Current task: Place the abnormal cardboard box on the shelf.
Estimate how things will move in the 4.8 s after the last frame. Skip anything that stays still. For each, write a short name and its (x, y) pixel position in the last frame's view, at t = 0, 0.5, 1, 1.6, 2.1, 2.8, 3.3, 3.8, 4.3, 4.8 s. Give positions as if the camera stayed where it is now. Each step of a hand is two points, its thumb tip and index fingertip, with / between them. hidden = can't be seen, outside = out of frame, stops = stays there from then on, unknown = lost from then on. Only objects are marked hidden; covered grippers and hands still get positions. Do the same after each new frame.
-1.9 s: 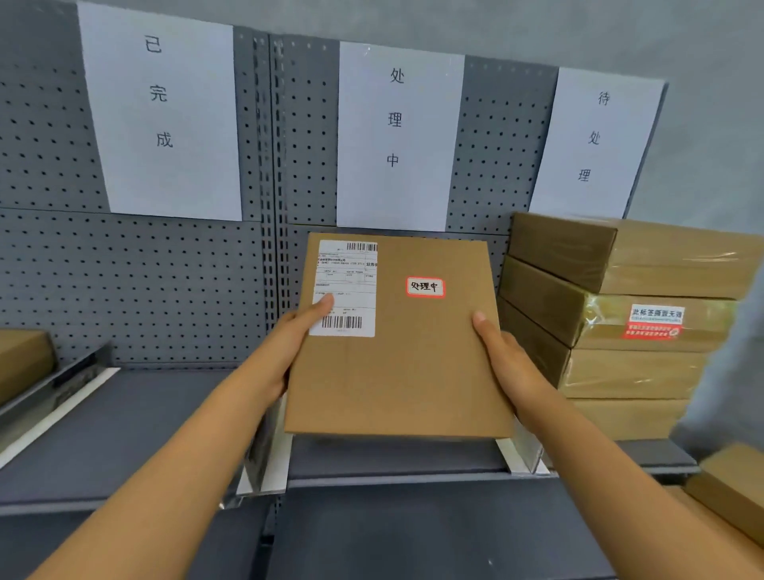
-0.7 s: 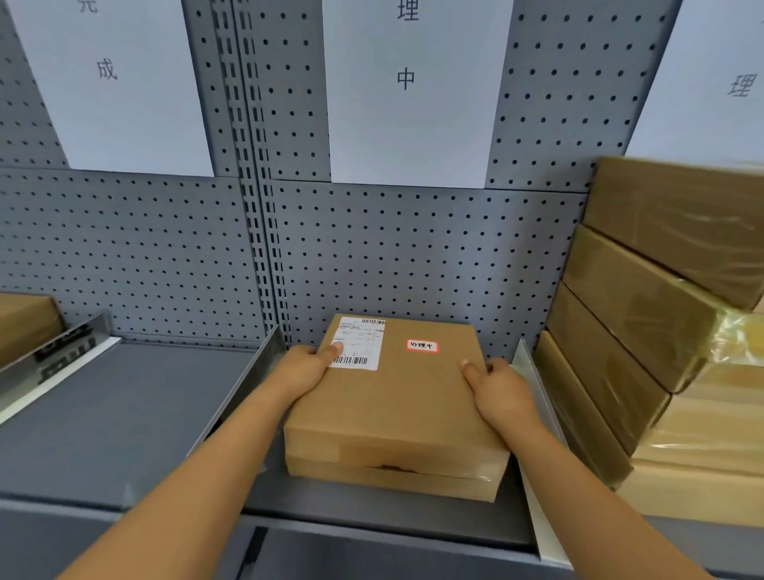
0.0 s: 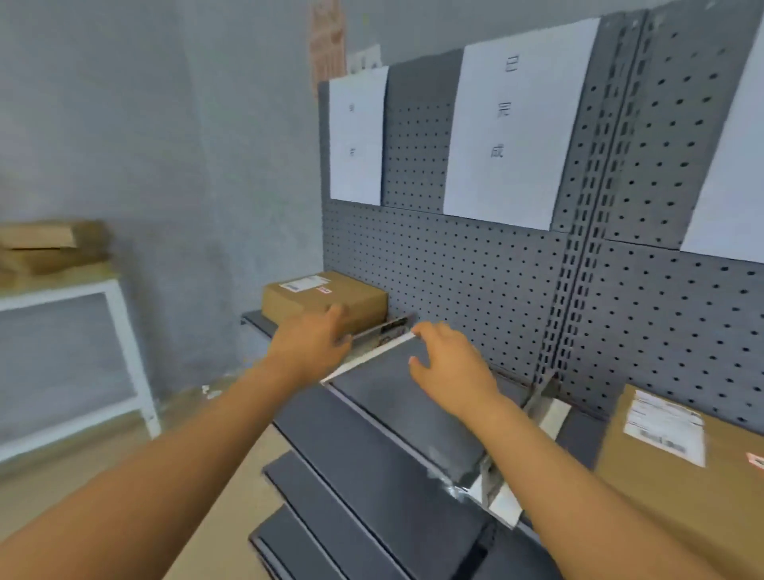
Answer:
cardboard box with abnormal sticker: (54, 234) (54, 234) (54, 234) (54, 234) (54, 234) (54, 234) outside outside outside outside
left hand: (349, 334)/(343, 314) (21, 312)/(26, 295) outside outside outside outside outside outside outside outside
right hand: (411, 351)/(413, 325) (125, 312)/(130, 286) (47, 279)/(50, 264) outside outside outside outside outside outside outside

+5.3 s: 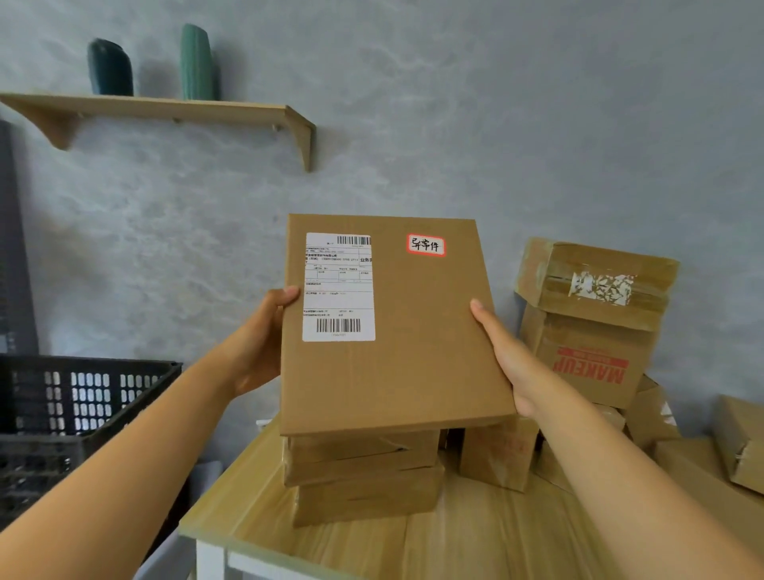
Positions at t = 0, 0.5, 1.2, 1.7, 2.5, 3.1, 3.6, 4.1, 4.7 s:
cardboard box with abnormal sticker: (392, 323) (447, 363) outside hidden hidden hidden hidden hidden hidden
left hand: (297, 290)/(338, 304) (366, 316)/(386, 325) (753, 421)/outside unknown
right hand: (468, 304)/(452, 318) (537, 352)/(515, 362) unknown

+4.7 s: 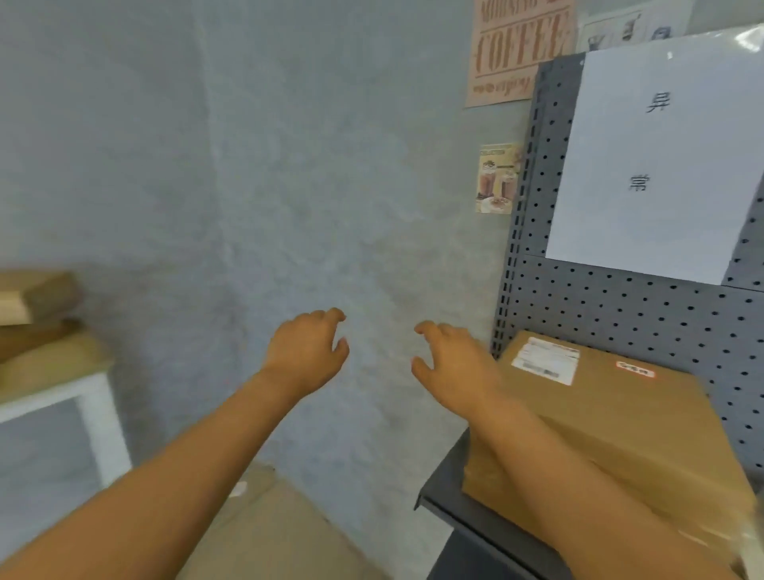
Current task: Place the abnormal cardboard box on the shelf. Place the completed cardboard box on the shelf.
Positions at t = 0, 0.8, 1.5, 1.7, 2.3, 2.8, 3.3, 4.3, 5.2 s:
cardboard box with completed sticker: (33, 294) (33, 294) (33, 294) (21, 310) (55, 330) (38, 332) (29, 282) outside outside
left hand: (346, 333)/(341, 310) outside outside outside outside outside outside outside outside
right hand: (411, 350)/(416, 321) outside outside outside/(2, 292) (18, 281)/(51, 290) (16, 282)/(53, 289) outside/(37, 254) outside/(8, 264) outside

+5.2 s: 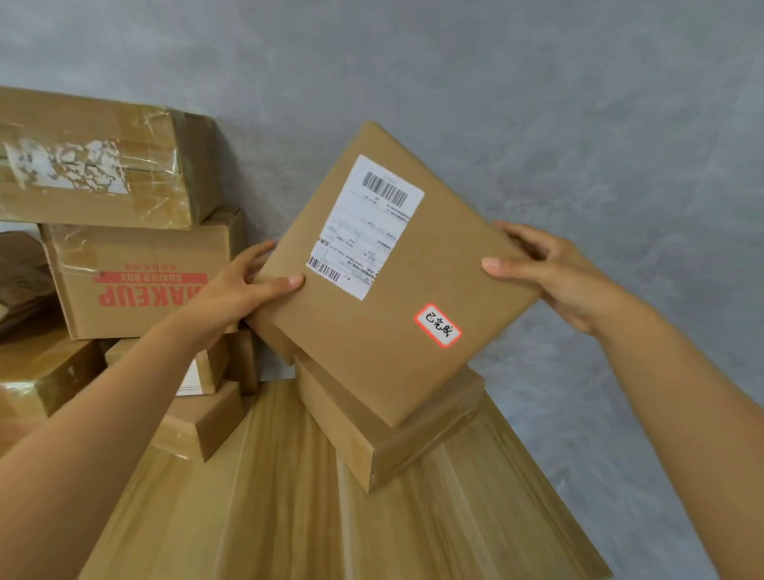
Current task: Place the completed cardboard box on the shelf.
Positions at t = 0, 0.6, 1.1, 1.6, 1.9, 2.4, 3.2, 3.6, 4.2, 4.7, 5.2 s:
cardboard box with completed sticker: (392, 273) (382, 296) (426, 323) outside hidden hidden hidden hidden hidden hidden hidden
left hand: (305, 281)/(285, 244) (327, 264)/(340, 287) (354, 274)/(374, 301) (593, 503)/(631, 545) unknown
right hand: (479, 277)/(480, 229) (439, 292)/(447, 283) (494, 339)/(513, 309) outside unknown

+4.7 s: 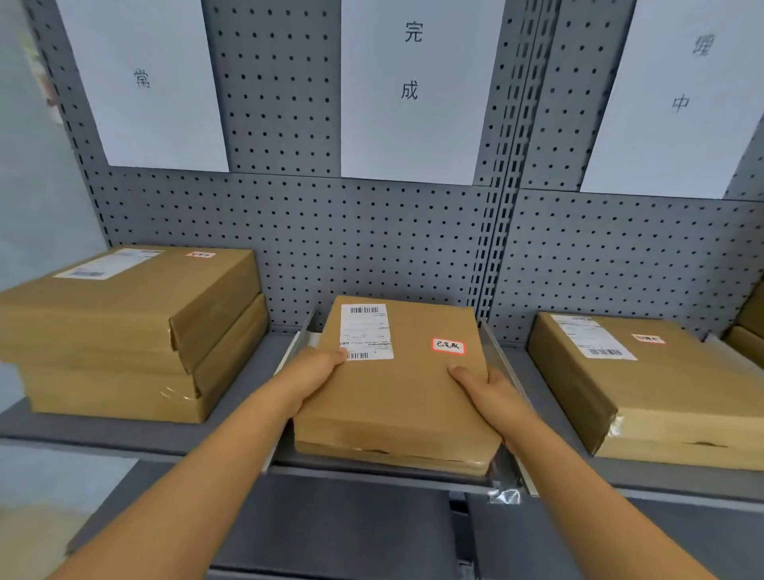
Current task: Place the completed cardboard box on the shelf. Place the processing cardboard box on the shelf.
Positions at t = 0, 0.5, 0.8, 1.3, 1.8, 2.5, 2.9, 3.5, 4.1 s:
left hand: (348, 348)/(345, 357) (345, 333)/(326, 340) (342, 334)/(330, 330) (213, 362)/(212, 339) unknown
right hand: (451, 363)/(456, 366) (444, 344)/(454, 354) (443, 340)/(465, 340) (311, 353)/(299, 318) outside unknown

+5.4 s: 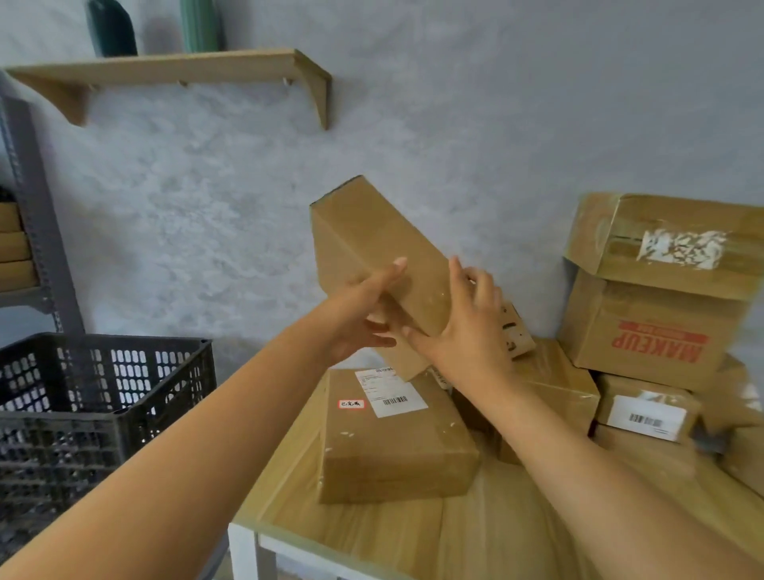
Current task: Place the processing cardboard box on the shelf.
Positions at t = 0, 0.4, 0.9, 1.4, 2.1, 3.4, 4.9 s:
cardboard box with large label and low processing sticker: (384, 273) (387, 290) (420, 281) (450, 309) (666, 516) hidden hidden
left hand: (406, 266)/(397, 278) (373, 263)/(332, 283) (334, 269)/(363, 275) (375, 275)/(401, 291) (558, 417)/(573, 432) unknown
right hand: (402, 323)/(456, 253) (390, 329)/(391, 288) (496, 291)/(479, 306) (533, 294)/(516, 311) outside unknown

